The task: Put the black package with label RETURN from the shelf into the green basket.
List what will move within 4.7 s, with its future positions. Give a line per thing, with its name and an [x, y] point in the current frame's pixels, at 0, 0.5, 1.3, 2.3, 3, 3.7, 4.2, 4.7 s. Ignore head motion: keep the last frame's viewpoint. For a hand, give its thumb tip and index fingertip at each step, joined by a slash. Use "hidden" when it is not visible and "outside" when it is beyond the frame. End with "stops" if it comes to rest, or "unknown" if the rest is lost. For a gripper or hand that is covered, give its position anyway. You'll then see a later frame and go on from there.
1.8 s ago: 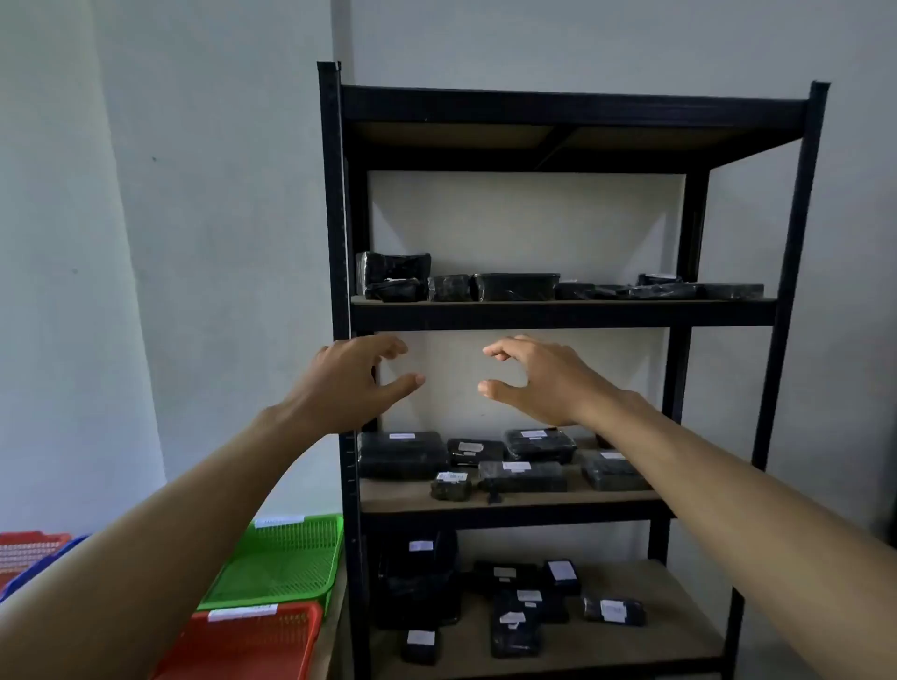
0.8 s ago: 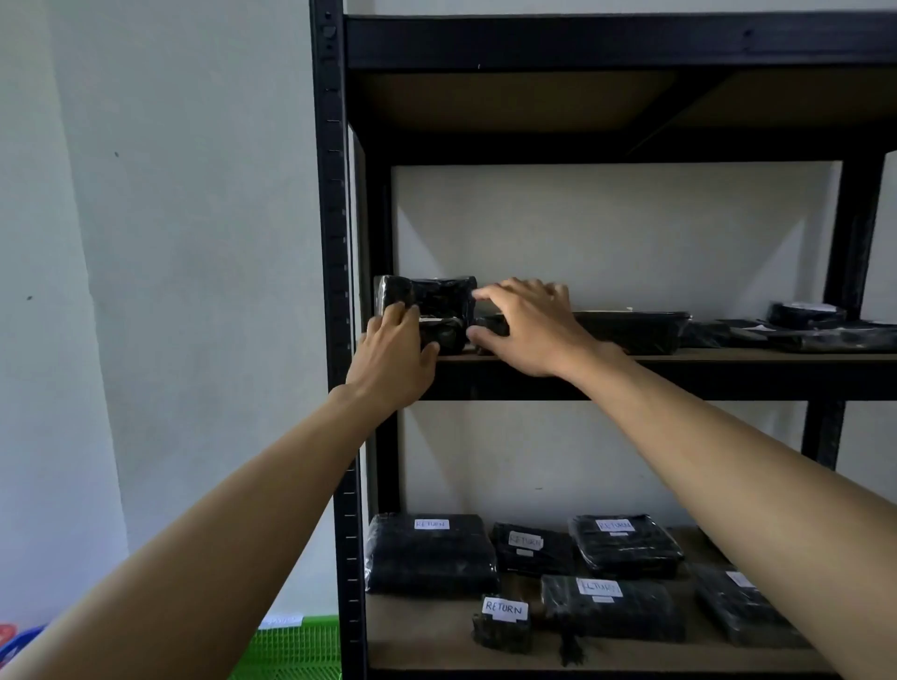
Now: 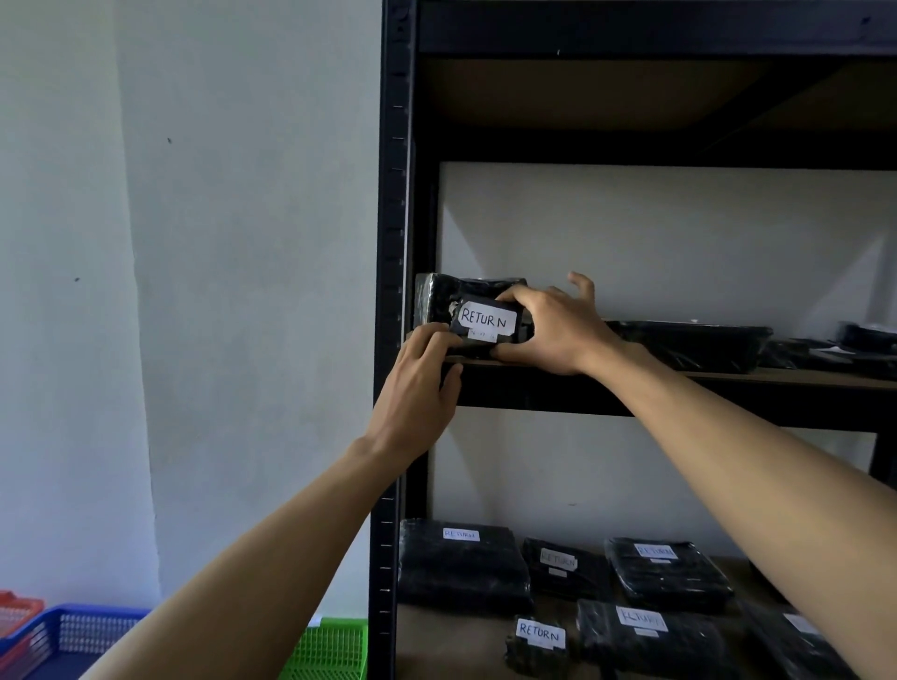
small black RETURN package: [484, 322] [489, 353] outside [316, 668] [320, 661] [332, 674] stops
left hand: [455, 367]/[461, 344] [429, 415]/[416, 367] outside/[187, 675] outside/[277, 669] outside/[268, 674] outside [361, 625]/[375, 592] [522, 474]/[510, 438]
right hand: [488, 344]/[497, 294] [501, 391]/[514, 330] outside/[287, 639] [342, 671]/[336, 634] outside/[324, 639] outside [376, 624]/[372, 586] [549, 496]/[540, 440]

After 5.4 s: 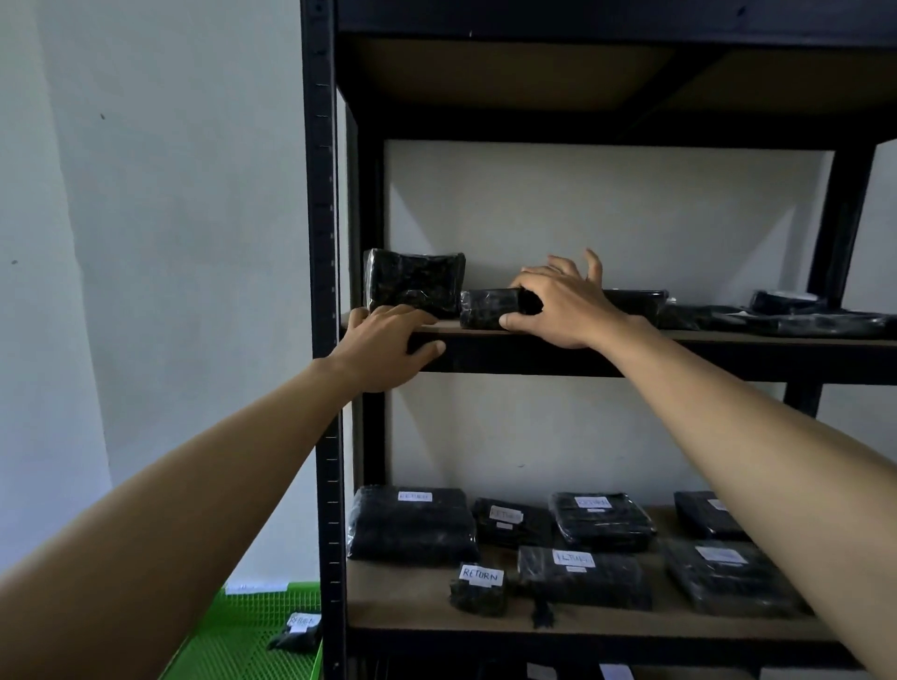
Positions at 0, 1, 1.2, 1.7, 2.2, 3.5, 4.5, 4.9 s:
black RETURN box with large square label: [493, 308] [491, 277] [492, 278] [493, 273] [482, 291] [180, 603] [270, 659] [282, 679]
left hand: [442, 340]/[435, 316] [473, 315]/[467, 298] [472, 312]/[466, 293] [460, 322]/[460, 303] [439, 337]/[452, 309] [103, 654]/[120, 578] [174, 674]/[184, 627] outside/[195, 658]
right hand: [501, 315]/[510, 284] [510, 330]/[511, 298] [508, 330]/[513, 302] [459, 318]/[516, 239] [452, 325]/[502, 251] outside/[191, 580] outside/[272, 647] outside/[285, 660]

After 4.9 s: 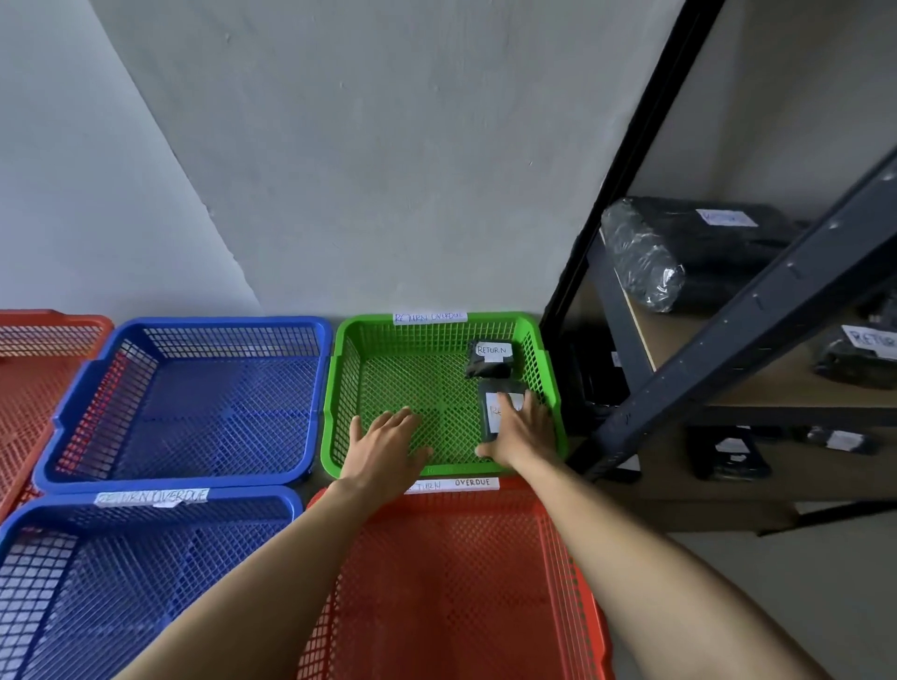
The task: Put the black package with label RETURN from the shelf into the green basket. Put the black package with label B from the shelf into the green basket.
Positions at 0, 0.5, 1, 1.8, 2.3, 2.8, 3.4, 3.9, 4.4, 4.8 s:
left hand: [432, 443]/[418, 403] [422, 452]/[412, 422] [446, 427]/[434, 363] unknown
right hand: [476, 450]/[500, 393] [472, 437]/[495, 396] [517, 427]/[532, 365] unknown

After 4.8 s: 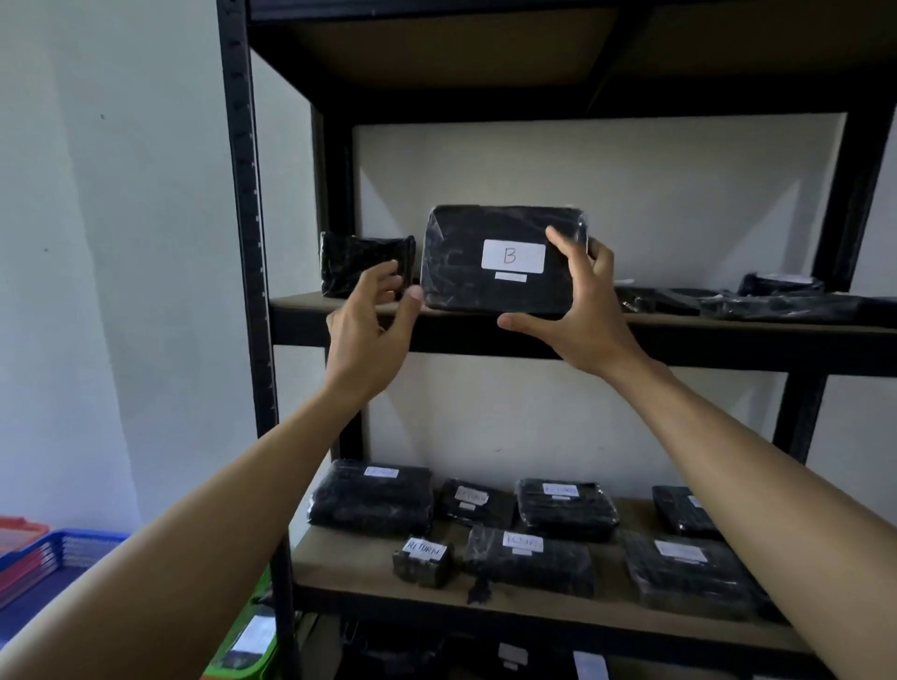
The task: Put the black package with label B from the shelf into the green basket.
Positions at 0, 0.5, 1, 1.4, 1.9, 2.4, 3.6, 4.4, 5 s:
wide black package labeled B: [505, 259] [332, 454] [117, 644] [127, 628] [173, 609] [182, 603] [224, 582] stops
left hand: [416, 286]/[399, 263] [183, 452]/[199, 448] outside [8, 633]/[21, 622] [90, 597]/[97, 591] [133, 571]/[139, 567] [140, 597]/[150, 589] [65, 573]/[85, 531] [105, 434]/[115, 376]
right hand: [501, 321]/[550, 232] [316, 545]/[385, 427] outside/[188, 606] [78, 674]/[184, 599] [139, 634]/[213, 585] [156, 627]/[208, 575] [196, 600]/[230, 574] [152, 585]/[185, 529] [192, 408]/[238, 353]

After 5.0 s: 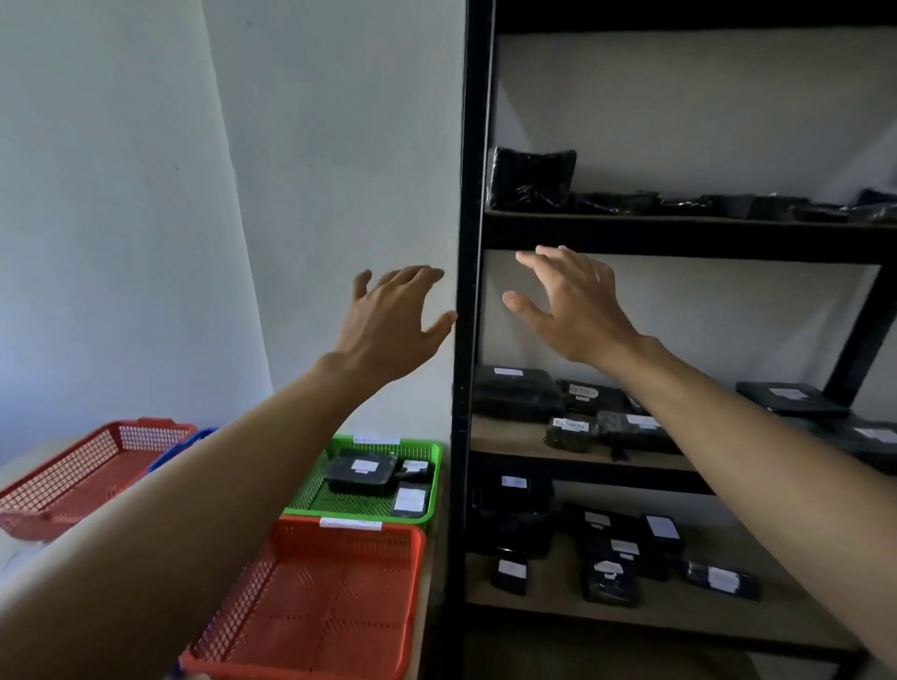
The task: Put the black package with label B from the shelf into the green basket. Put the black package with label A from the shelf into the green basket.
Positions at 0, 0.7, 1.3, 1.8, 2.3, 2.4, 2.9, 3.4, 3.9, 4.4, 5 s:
flat black package labeled A: [614, 203] [614, 203] [614, 203] [614, 203] [611, 200] [615, 198] [620, 181] [624, 192] stops
left hand: [452, 308]/[437, 267] [532, 169]/[522, 145] [517, 174]/[519, 140] [534, 166]/[528, 151] [587, 175]/[583, 182] [597, 179]/[593, 184] [603, 194]/[596, 192] [595, 196]/[593, 184] [641, 174]/[638, 164] [667, 187]/[663, 182] [687, 200]/[675, 199]
right hand: [511, 290]/[522, 251] [576, 160]/[583, 123] [570, 185]/[568, 165] [560, 181]/[553, 156] [618, 191]/[625, 184] [619, 194]/[620, 191] [627, 202]/[634, 162] [626, 178]/[624, 185] [699, 189]/[695, 182] [684, 204]/[679, 192] [686, 213]/[676, 198]

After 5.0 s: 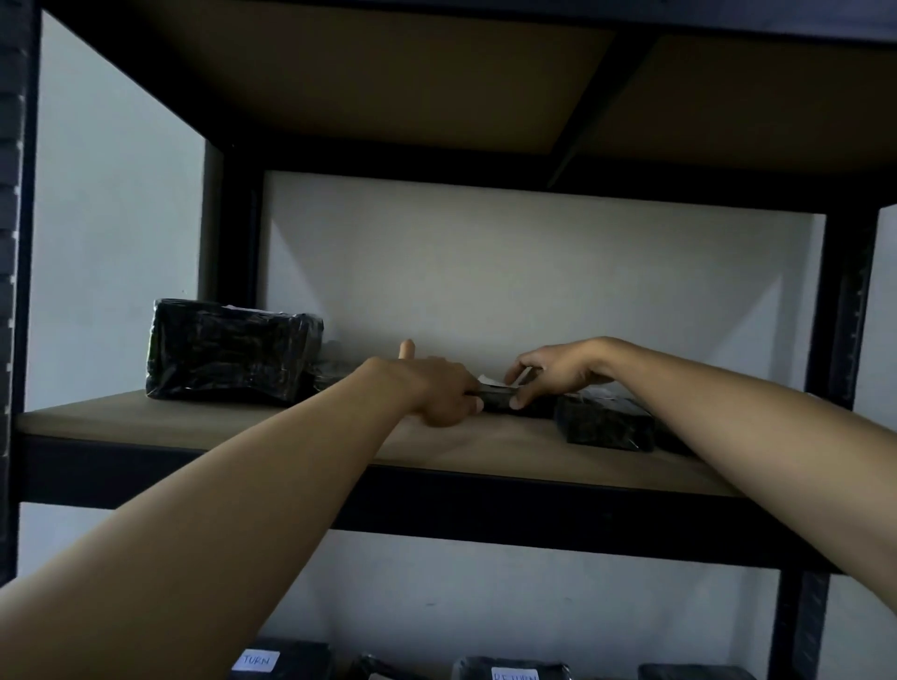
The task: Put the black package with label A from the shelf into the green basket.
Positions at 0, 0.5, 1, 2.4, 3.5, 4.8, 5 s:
small black package labeled A: [510, 398] [500, 381] [500, 395] [500, 395] [500, 395] hidden hidden
long black RETURN package: [604, 419] [604, 419] [604, 419] [541, 396] outside outside outside
left hand: [485, 396]/[481, 388] [483, 417]/[477, 401] [497, 402]/[491, 399] [387, 440]/[396, 388] unknown
right hand: [507, 406]/[505, 378] [514, 418]/[498, 352] [513, 399]/[522, 346] [505, 563]/[619, 386] unknown

